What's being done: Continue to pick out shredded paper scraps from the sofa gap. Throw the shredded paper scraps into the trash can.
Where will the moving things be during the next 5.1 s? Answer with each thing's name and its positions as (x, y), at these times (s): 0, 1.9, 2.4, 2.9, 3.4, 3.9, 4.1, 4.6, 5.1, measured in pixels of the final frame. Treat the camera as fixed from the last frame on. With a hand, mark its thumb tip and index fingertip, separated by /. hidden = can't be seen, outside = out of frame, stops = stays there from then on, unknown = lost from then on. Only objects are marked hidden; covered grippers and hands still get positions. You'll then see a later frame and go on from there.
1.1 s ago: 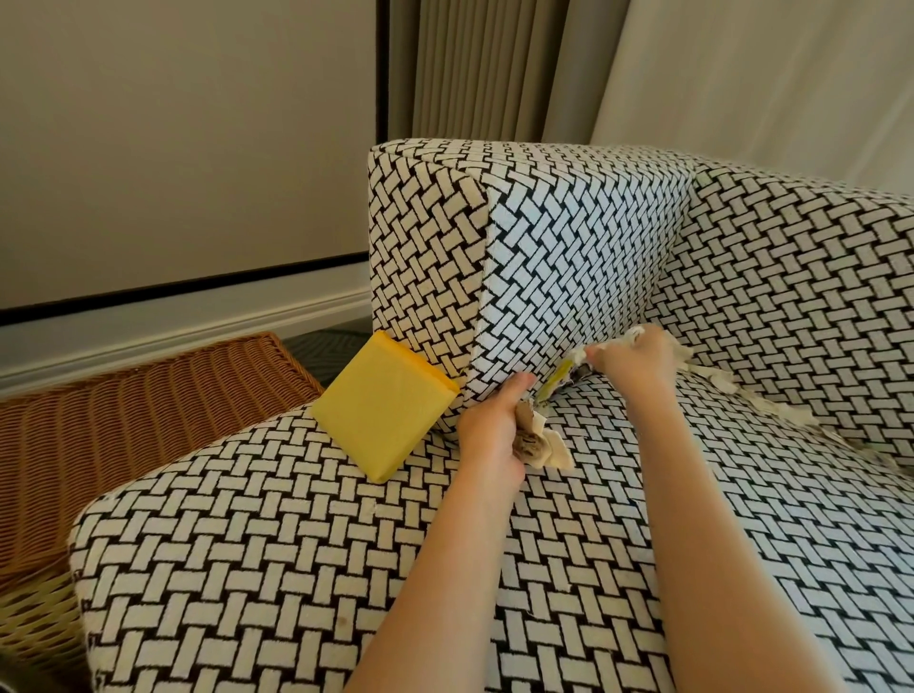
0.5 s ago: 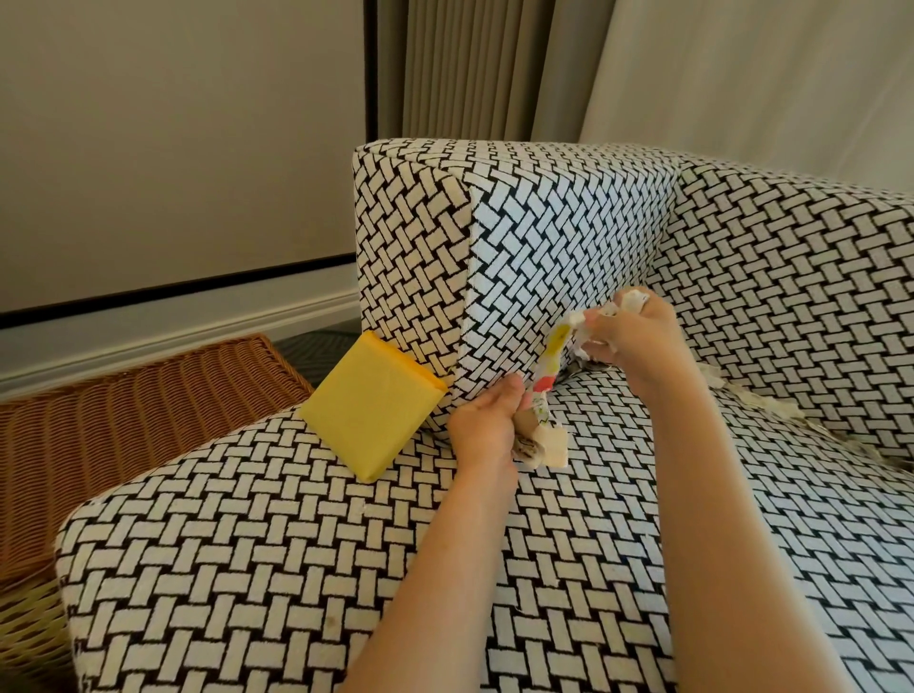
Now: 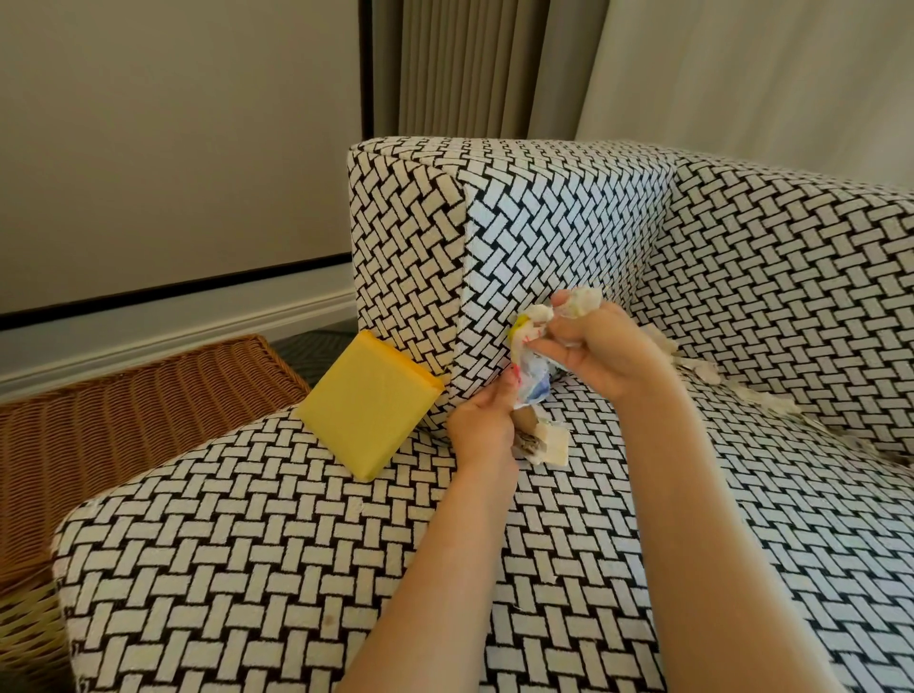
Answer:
bunch of crumpled paper scraps with red and yellow wrapper: (536, 369) (508, 393) (477, 419) (227, 430) outside outside stops
left hand: (518, 370)/(522, 378) (509, 389)/(525, 400) (459, 402)/(464, 411) (178, 430)/(145, 420) outside outside outside (374, 406)/(385, 405) (436, 436)/(450, 423)
right hand: (540, 325)/(543, 304) (526, 392)/(542, 373) (497, 402)/(464, 400) (211, 409)/(174, 405) outside outside outside (389, 423)/(365, 421) (473, 447)/(462, 405)

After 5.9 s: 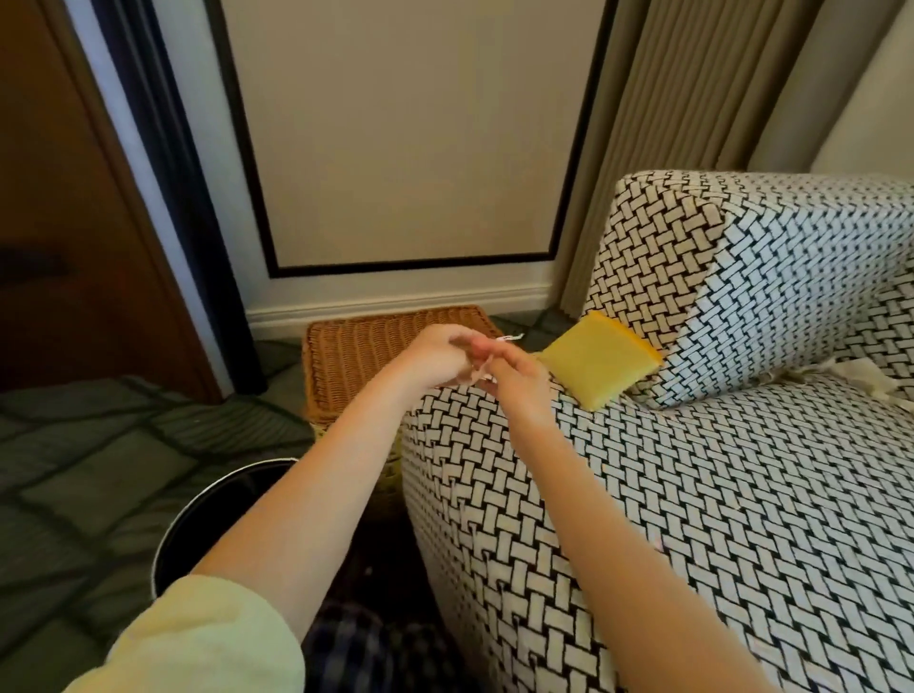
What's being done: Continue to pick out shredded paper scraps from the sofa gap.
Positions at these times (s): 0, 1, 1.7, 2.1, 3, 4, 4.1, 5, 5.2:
left hand: (470, 373)/(493, 349) (342, 416)/(357, 409) (693, 427)/(690, 431) (743, 401)/(703, 393) (786, 417)/(757, 395) (753, 414)/(738, 402) (752, 419)/(729, 400) (797, 406)/(746, 393) (795, 405)/(759, 382)
right hand: (493, 365)/(468, 350) (355, 429)/(339, 422) (700, 428)/(684, 414) (750, 417)/(739, 394) (730, 384)/(730, 395) (725, 381)/(734, 384) (726, 382)/(736, 386) (728, 380)/(747, 378) (728, 381)/(746, 373)

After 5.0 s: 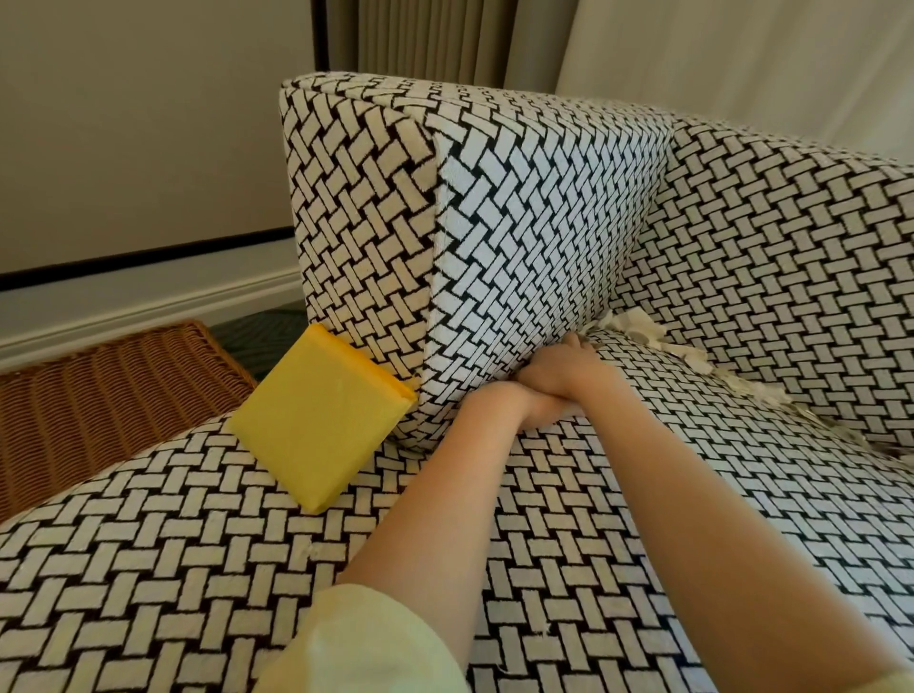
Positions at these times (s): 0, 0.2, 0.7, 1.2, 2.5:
left hand: (590, 396)/(539, 380) (588, 393)/(549, 363) (580, 419)/(544, 387) (586, 401)/(539, 387) (580, 409)/(542, 407)

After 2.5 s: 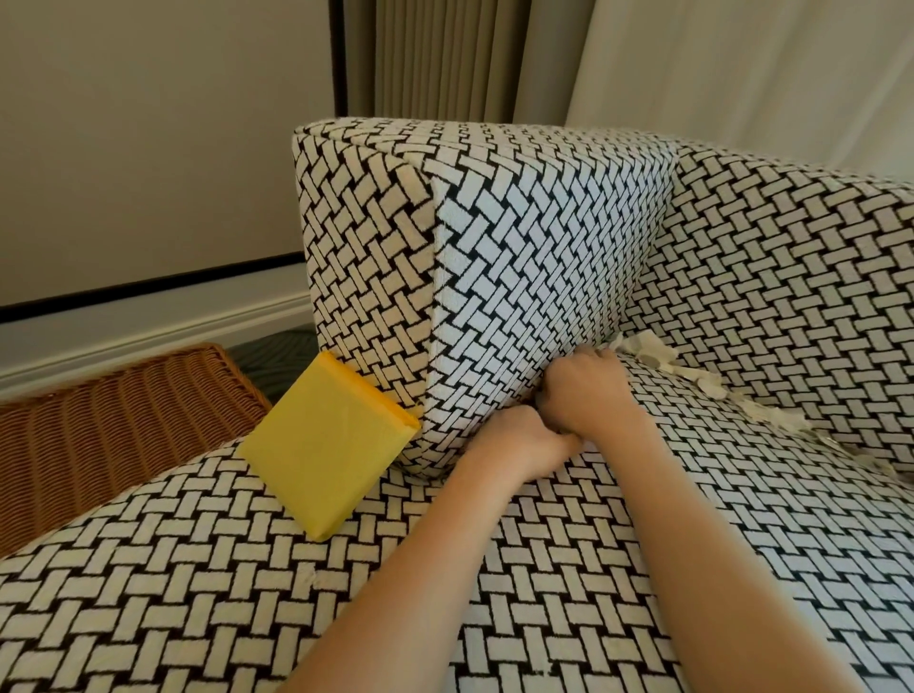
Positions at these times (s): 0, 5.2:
left hand: (588, 436)/(550, 432) (568, 429)/(557, 414)
right hand: (536, 384)/(551, 380) (537, 397)/(530, 402)

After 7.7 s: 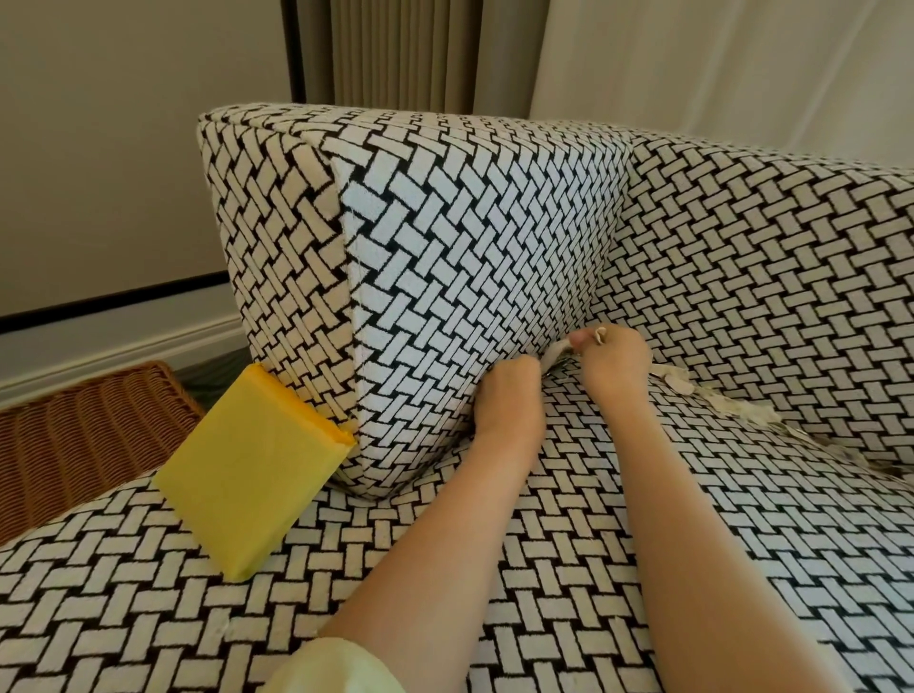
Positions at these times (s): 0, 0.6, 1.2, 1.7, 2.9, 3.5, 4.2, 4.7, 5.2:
bunch of white paper scraps with clear green wrapper: (558, 351) (562, 347) (552, 351) (576, 343) (623, 307) (584, 321) (517, 395) (512, 454) (562, 475)
left hand: (521, 367)/(532, 370) (514, 381)/(527, 374) (532, 381)/(531, 375) (539, 384)/(532, 363) (578, 363)/(576, 366) (544, 380)/(564, 359) (576, 377)/(554, 397) (514, 428)/(514, 441) (617, 581)/(554, 447)
right hand: (587, 333)/(572, 332) (584, 330)/(566, 322) (539, 365)/(558, 336) (597, 350)/(580, 324) (642, 315)/(649, 281) (623, 323)/(611, 288) (498, 406)/(519, 349) (614, 389)/(612, 363) (618, 419)/(601, 387)

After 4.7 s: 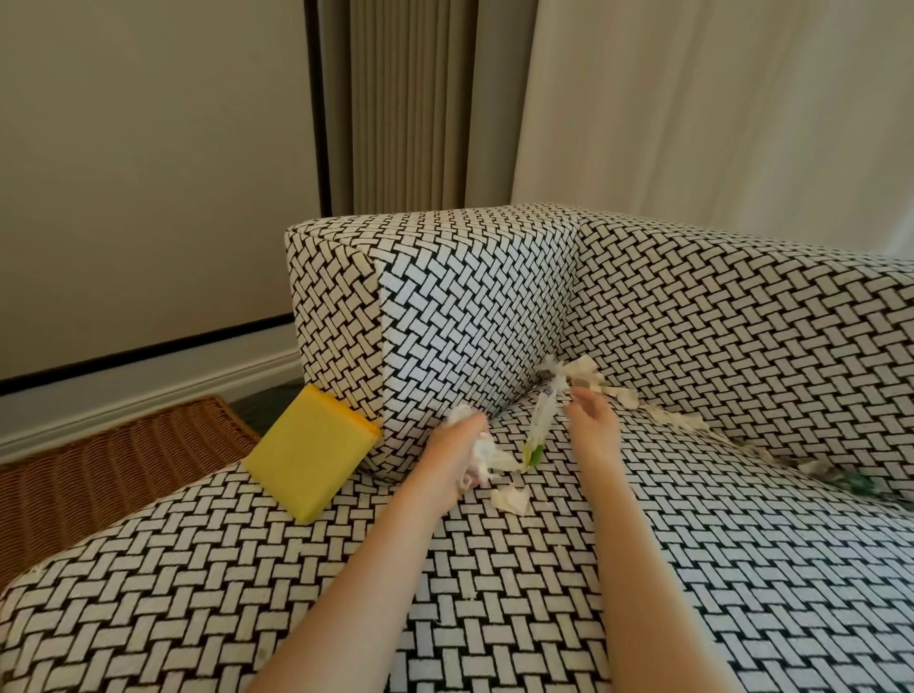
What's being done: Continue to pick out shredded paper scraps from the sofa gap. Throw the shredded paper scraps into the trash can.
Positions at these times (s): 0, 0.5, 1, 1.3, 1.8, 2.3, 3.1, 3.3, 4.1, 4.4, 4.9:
bunch of white paper scraps with clear green wrapper: (493, 450) (529, 465) (531, 485) (485, 473) (505, 487) (450, 494) (375, 434) (239, 421) outside outside outside
left hand: (491, 428)/(491, 436) (560, 526)/(523, 445) (538, 505)/(536, 471) (491, 451)/(505, 464) (516, 497)/(507, 483) (459, 473)/(460, 473) (414, 411)/(430, 429) (312, 385)/(337, 403) outside outside outside
right hand: (567, 402)/(568, 384) (573, 425)/(559, 401) (537, 429)/(546, 433) (566, 437)/(558, 437) (545, 448)/(546, 450) (499, 458)/(475, 450) (417, 426)/(411, 400) (310, 408)/(285, 385) outside outside outside

